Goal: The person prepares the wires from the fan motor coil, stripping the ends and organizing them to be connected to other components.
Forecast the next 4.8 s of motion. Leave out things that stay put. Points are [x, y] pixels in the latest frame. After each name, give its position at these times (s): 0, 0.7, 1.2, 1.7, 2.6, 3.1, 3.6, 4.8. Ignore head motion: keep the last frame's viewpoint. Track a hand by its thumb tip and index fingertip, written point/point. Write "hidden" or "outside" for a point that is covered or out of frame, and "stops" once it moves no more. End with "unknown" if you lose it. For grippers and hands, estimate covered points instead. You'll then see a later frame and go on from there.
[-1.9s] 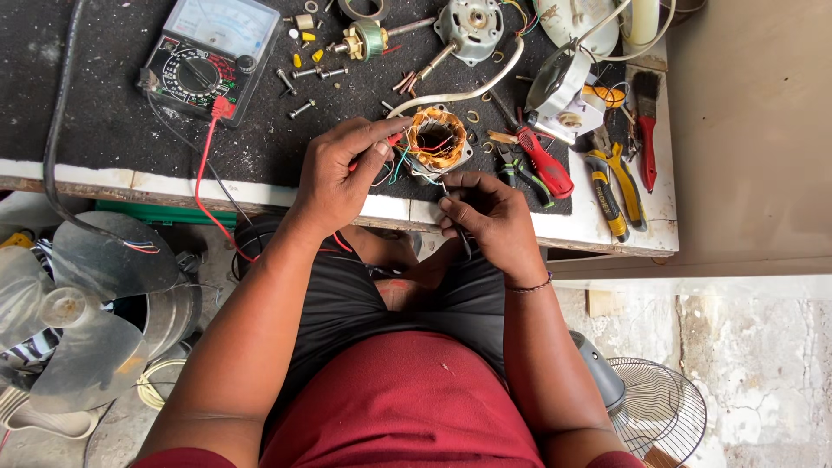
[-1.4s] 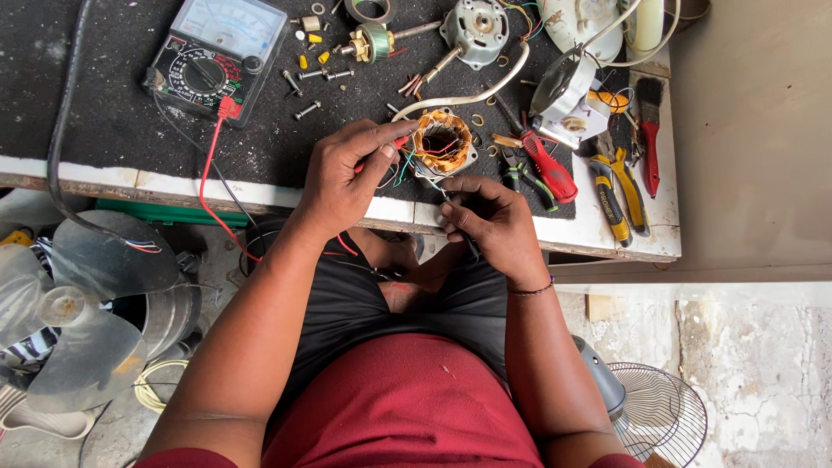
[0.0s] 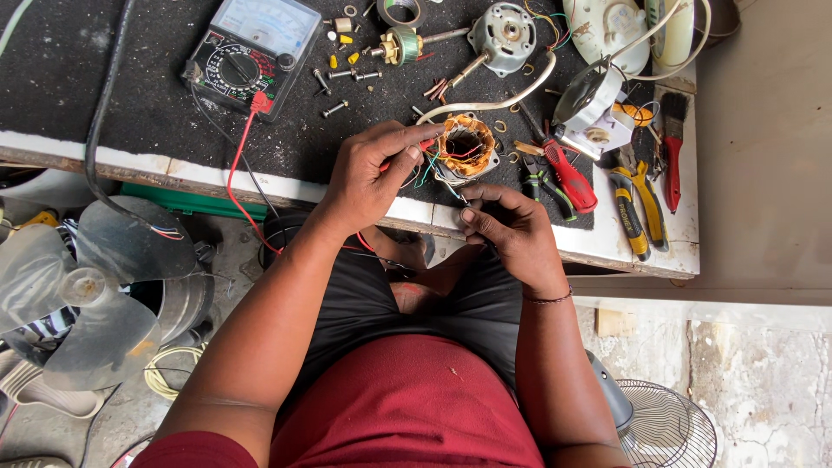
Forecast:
black multimeter probe: [480, 229] [481, 230] [484, 238] [483, 237] [488, 235] [500, 203] [505, 192] [508, 196]
right hand: [462, 213]/[463, 195] [465, 211]/[466, 193] [465, 220]/[475, 201] [459, 217]/[465, 193] [474, 212]/[480, 187] [484, 173]/[492, 145] [486, 164]/[487, 145] [489, 167]/[488, 141]

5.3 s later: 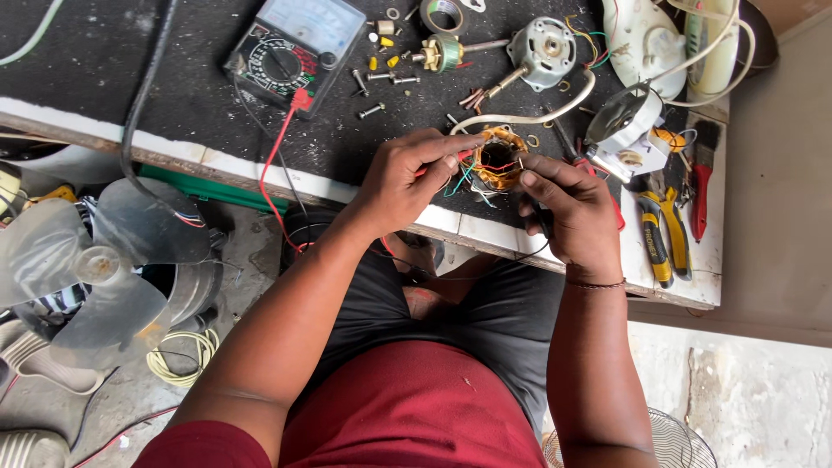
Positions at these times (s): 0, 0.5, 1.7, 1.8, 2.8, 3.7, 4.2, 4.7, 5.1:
black multimeter probe: [537, 208] [539, 220] [532, 218] [536, 223] [534, 257] hidden hidden hidden hidden
left hand: [455, 157]/[484, 136] [454, 155]/[483, 137] [454, 153]/[483, 135] [453, 155]/[482, 136] [442, 151]/[459, 111] [234, 4]/[190, 21] unknown
right hand: [520, 178]/[519, 160] [527, 193]/[530, 164] [516, 192]/[518, 177] [524, 191]/[528, 171] [533, 229]/[529, 216] [530, 258]/[528, 228] [515, 247]/[520, 220] [510, 211]/[524, 206] [497, 213]/[511, 209]

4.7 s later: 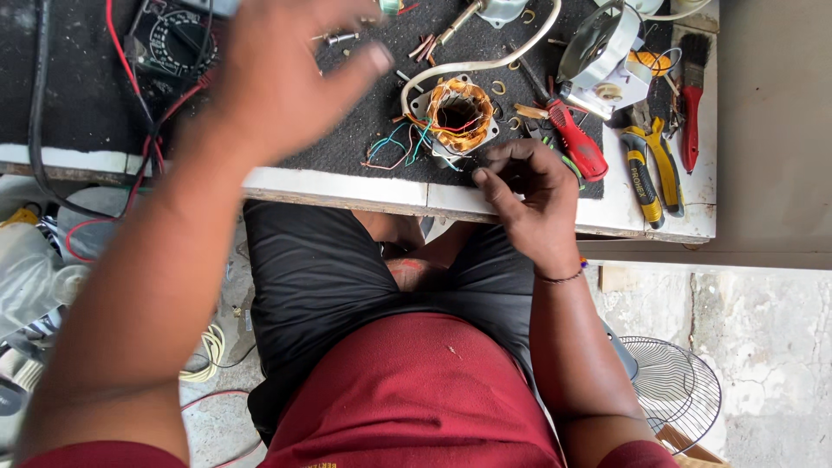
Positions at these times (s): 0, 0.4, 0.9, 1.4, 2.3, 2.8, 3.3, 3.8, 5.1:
left hand: [394, 80]/[398, 40] [430, 143]/[422, 118] [431, 152]/[433, 113] [439, 156]/[436, 144] [460, 155]/[463, 157] stops
right hand: [480, 171]/[494, 164] [467, 176]/[481, 169] [455, 183]/[463, 178] [462, 178]/[470, 173] [473, 166]/[479, 158] [474, 166]/[479, 158] [483, 174]/[479, 164] [483, 188]/[487, 174] [479, 174]/[484, 171]

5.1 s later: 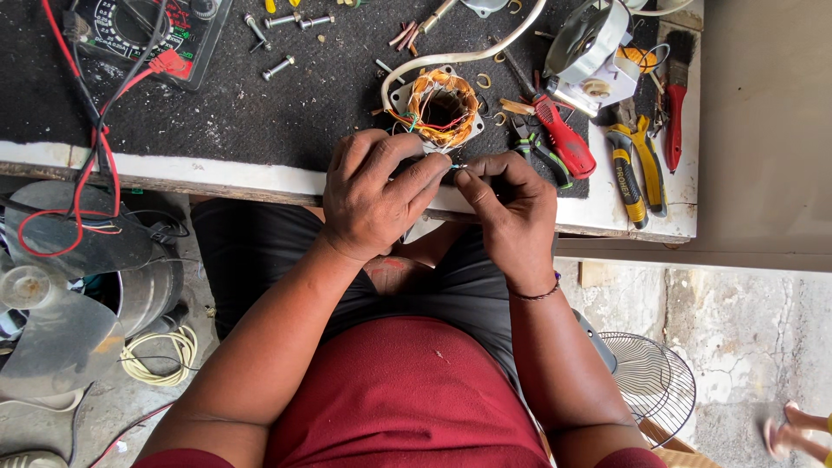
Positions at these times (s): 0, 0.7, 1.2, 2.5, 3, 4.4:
right hand: [462, 173]/[467, 170] [465, 170]/[467, 160] [470, 169]/[469, 169] [471, 176]/[473, 169] [462, 175]/[462, 178] [462, 147]/[469, 144]

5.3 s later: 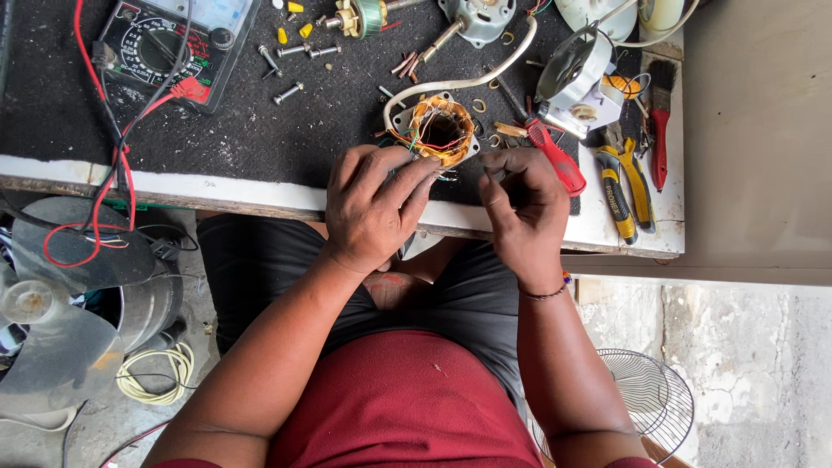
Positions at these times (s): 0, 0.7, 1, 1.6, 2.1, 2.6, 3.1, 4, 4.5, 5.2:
left hand: [430, 172]/[435, 162] [432, 174]/[437, 165] [433, 175]/[434, 165] [434, 175]/[435, 167] [435, 176]/[436, 166] [439, 169]/[443, 159] [443, 159]/[443, 160] [436, 171]/[437, 173] [429, 178]/[430, 180] [447, 189]/[441, 160]
right hand: [480, 173]/[486, 161] [451, 190]/[460, 182] [441, 190]/[453, 180] [443, 182]/[448, 173] [448, 178]/[455, 172] [444, 184]/[452, 179] [450, 181]/[457, 176] [457, 174]/[465, 160] [462, 173]/[462, 164] [464, 167]/[466, 159]

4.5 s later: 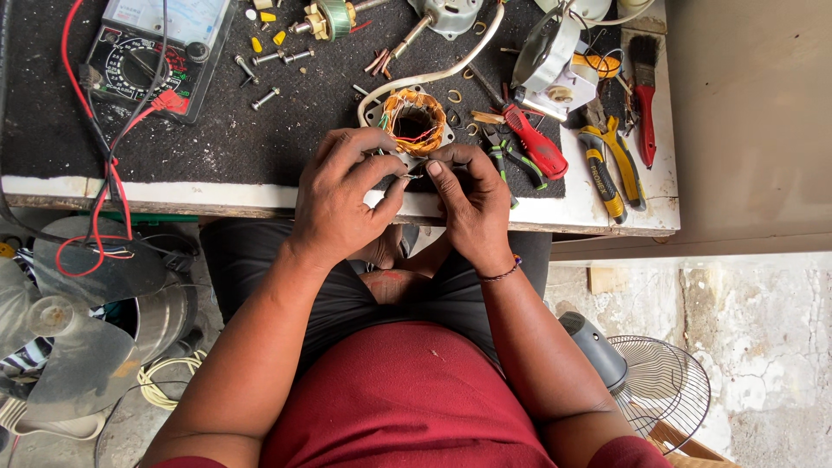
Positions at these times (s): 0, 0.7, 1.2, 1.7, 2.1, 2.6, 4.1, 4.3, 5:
left hand: [402, 170]/[402, 171] [419, 179]/[408, 150] [410, 125]/[399, 94] [403, 144]/[407, 140] [403, 136]/[405, 133] [407, 128]/[406, 128] [410, 115]/[411, 112] [411, 116]/[412, 114] [408, 122]/[410, 120]
right hand: [436, 163]/[437, 154] [439, 157]/[441, 149] [436, 161]/[439, 159] [436, 161]/[437, 159] [434, 162]/[437, 162] [435, 158]/[439, 160] [432, 148]/[442, 144] [432, 155]/[439, 150] [424, 124]/[433, 124]

